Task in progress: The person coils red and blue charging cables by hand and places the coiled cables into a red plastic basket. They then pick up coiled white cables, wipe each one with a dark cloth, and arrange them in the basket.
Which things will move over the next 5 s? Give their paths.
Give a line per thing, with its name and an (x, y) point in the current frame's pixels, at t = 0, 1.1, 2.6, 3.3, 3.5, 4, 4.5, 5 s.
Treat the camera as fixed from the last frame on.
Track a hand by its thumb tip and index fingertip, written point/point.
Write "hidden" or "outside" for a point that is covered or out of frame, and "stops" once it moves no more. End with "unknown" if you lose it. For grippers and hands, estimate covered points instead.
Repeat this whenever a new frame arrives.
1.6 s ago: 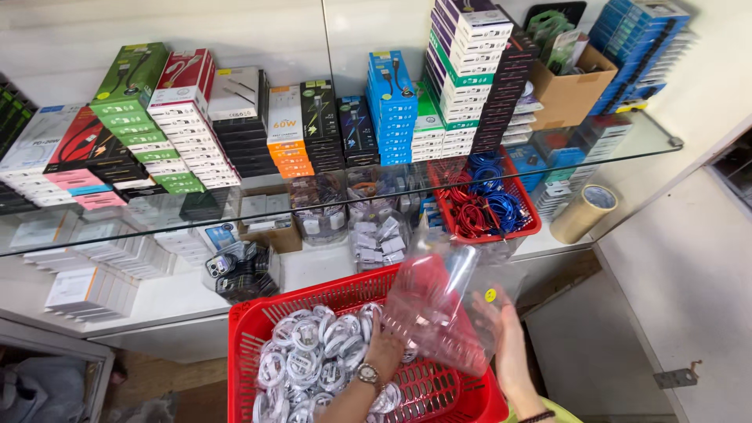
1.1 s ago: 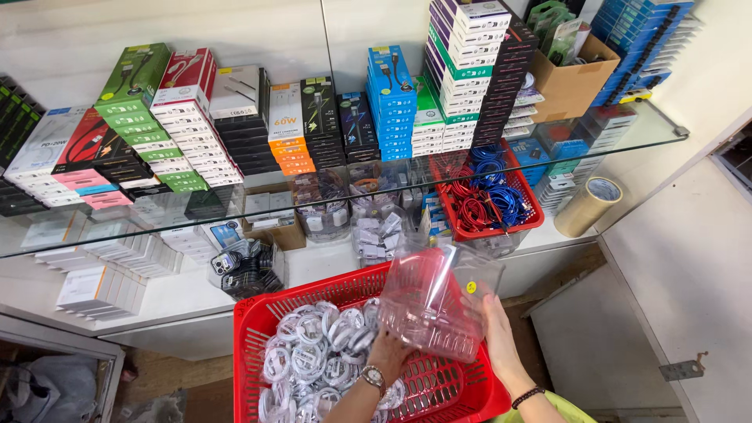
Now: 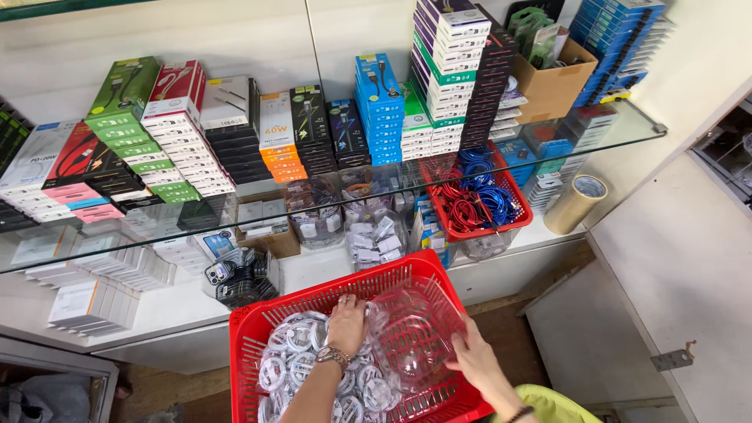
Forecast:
clear plastic container: (414, 335) (429, 329) stops
left hand: (367, 320)/(364, 300) (399, 296)/(400, 287) unknown
right hand: (453, 331)/(458, 309) (459, 296)/(466, 278) unknown

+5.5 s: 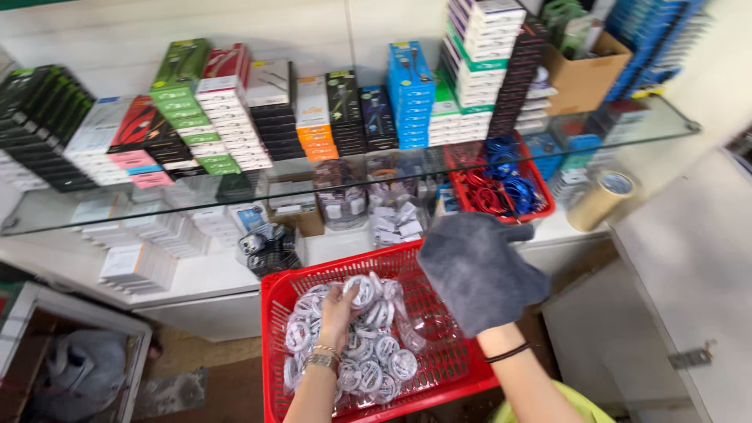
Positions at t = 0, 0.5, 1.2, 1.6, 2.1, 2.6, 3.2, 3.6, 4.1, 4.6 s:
clear plastic container: (430, 317) (430, 317) (430, 317) (430, 317) (430, 317) (438, 307) (432, 302) stops
dark grey cloth: (479, 270) (377, 275) (308, 302) (327, 316) (327, 316) (327, 316) (327, 316) (329, 316) (377, 279) (360, 290)
coiled white cable: (361, 291) (327, 279) (289, 272) (314, 272) (403, 277) (413, 301) (406, 301) stops
left hand: (357, 283)/(353, 280) (321, 280)/(327, 266) (289, 271)/(293, 278) (300, 264)/(302, 269) (387, 268)/(398, 265) (397, 285)/(397, 275) (350, 276)/(348, 266) (285, 290)/(289, 286) (339, 304)/(325, 292) (340, 301)/(327, 280)
right hand: (466, 249)/(453, 239) (363, 252)/(357, 246) (325, 280)/(323, 272) (339, 288)/(337, 278) (410, 281)/(414, 264) (410, 301)/(416, 292) (405, 279)/(418, 279) (338, 315)/(351, 302) (405, 252)/(406, 241) (374, 272)/(386, 259)

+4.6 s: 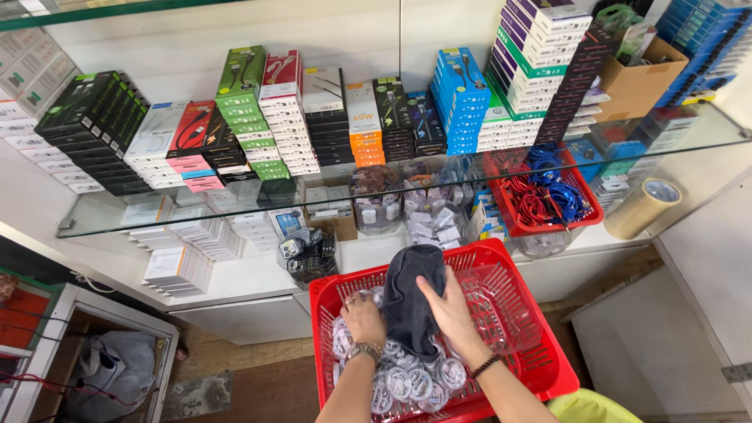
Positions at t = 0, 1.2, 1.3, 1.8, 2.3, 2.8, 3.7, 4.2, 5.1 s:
dark grey cloth: (412, 297) (408, 300) (383, 288) (397, 300) (392, 321) (396, 332) (396, 332) (386, 323) (401, 325)
coiled white cable: hidden (367, 295) (369, 301) (369, 296) (361, 299) (405, 288) (454, 299) (479, 304) (479, 304)
left hand: (381, 307)/(368, 286) (364, 293)/(364, 285) (385, 298)/(381, 288) (359, 284)/(374, 280) (352, 291)/(365, 278) (385, 281)/(401, 277) (382, 303)/(374, 305) (364, 284)/(362, 288) (393, 308)/(386, 290)
right hand: (421, 278)/(431, 266) (402, 286)/(414, 268) (386, 289)/(396, 270) (383, 304)/(397, 286) (393, 274)/(399, 259) (421, 288)/(421, 274) (467, 297)/(462, 288) (393, 325)/(400, 303) (392, 295)/(402, 283)

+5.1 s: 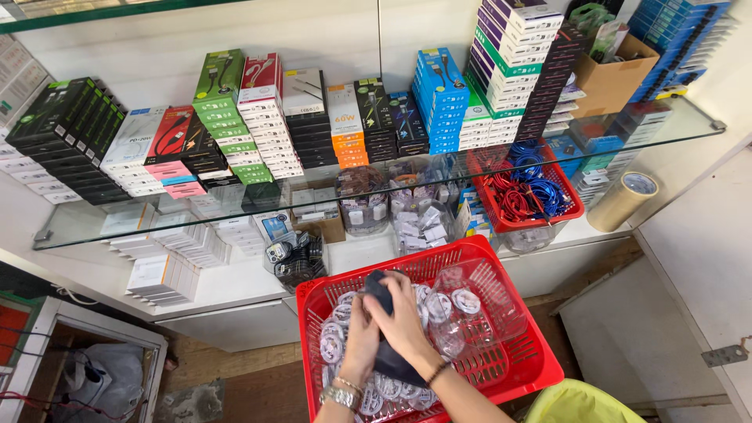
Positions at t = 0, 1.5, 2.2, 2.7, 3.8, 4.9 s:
dark grey cloth: (388, 323) (384, 288) (407, 370) (407, 370) (460, 333) (384, 347)
coiled white cable: hidden (358, 267) (457, 281) (446, 347) hidden (456, 339)
left hand: (379, 307)/(372, 290) (366, 268)/(362, 257) (443, 285)/(421, 260) (384, 301)/(370, 291) (398, 296)/(394, 296) (347, 284)/(348, 272)
right hand: (377, 295)/(387, 282) (384, 266)/(397, 246) (460, 291)/(457, 267) (440, 334)/(443, 327) (460, 311)/(458, 293) (372, 306)/(373, 286)

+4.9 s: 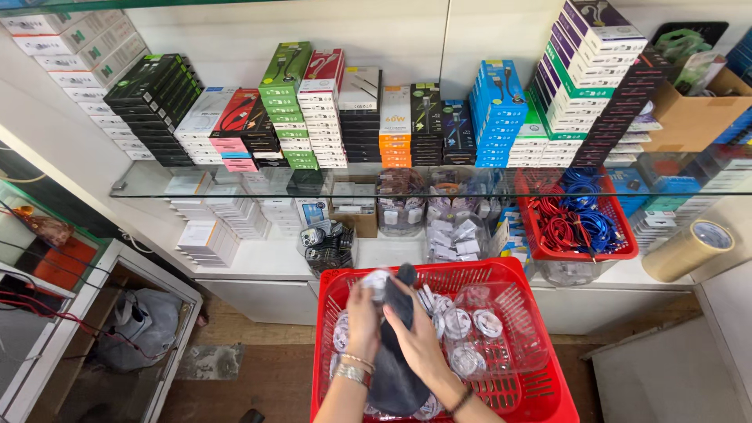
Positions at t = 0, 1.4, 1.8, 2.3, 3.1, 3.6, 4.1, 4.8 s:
dark grey cloth: (397, 352) (423, 391) (436, 395) (436, 395) (440, 373) (412, 336) (409, 316) (400, 349)
coiled white cable: (376, 286) (398, 280) (498, 318) (496, 368) (505, 360) stops
coiled white cable: hidden hidden hidden hidden (389, 329) (384, 311) (379, 307) (380, 317)
left hand: (372, 283)/(375, 271) (383, 276)/(388, 270) (467, 298)/(451, 277) (401, 337)/(398, 332) (395, 344)/(381, 321) (392, 318)/(386, 298) (375, 299)/(385, 290) (374, 302)/(381, 292)
right hand: (392, 310)/(396, 290) (414, 366)/(425, 330) (488, 327)/(484, 305) (492, 358)/(474, 340) (442, 351)/(449, 339) (423, 285)/(423, 286) (399, 329)/(406, 309) (405, 294)/(407, 290)

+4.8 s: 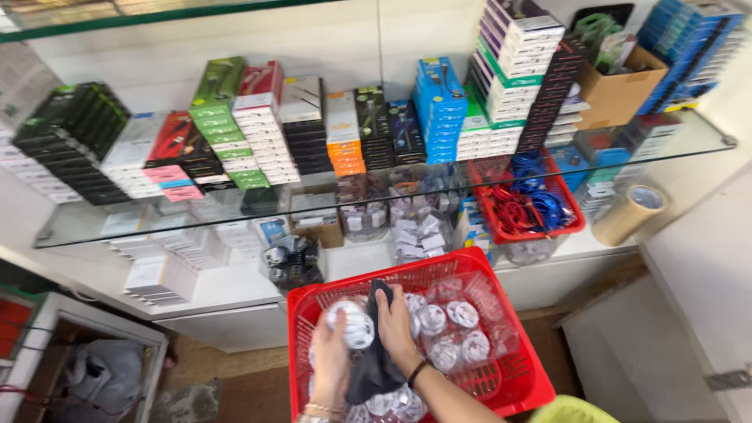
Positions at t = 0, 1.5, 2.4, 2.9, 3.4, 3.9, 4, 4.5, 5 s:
dark grey cloth: (375, 352) (381, 353) (380, 298) (368, 338) (380, 379) stops
coiled white cable: (350, 324) (453, 333) (453, 333) (453, 333) (453, 333) (453, 333) (453, 333) (453, 333) hidden
coiled white cable: hidden hidden (366, 305) (343, 297) (361, 318) (389, 295) (413, 289) (451, 311) hidden
left hand: (343, 310)/(348, 299) (333, 335)/(320, 324) (373, 311)/(371, 297) (344, 294)/(345, 288) (369, 323)/(358, 312) (391, 305)/(388, 288) (411, 296)/(407, 277) (378, 295)/(369, 279) (347, 343)/(349, 352)
right hand: (373, 297)/(375, 292) (383, 343)/(385, 321) (386, 283)/(388, 271) (375, 300)/(376, 294) (371, 317)/(365, 304) (400, 289)/(398, 279) (424, 288)/(418, 262) (453, 301)/(459, 296) (416, 304)/(416, 303)

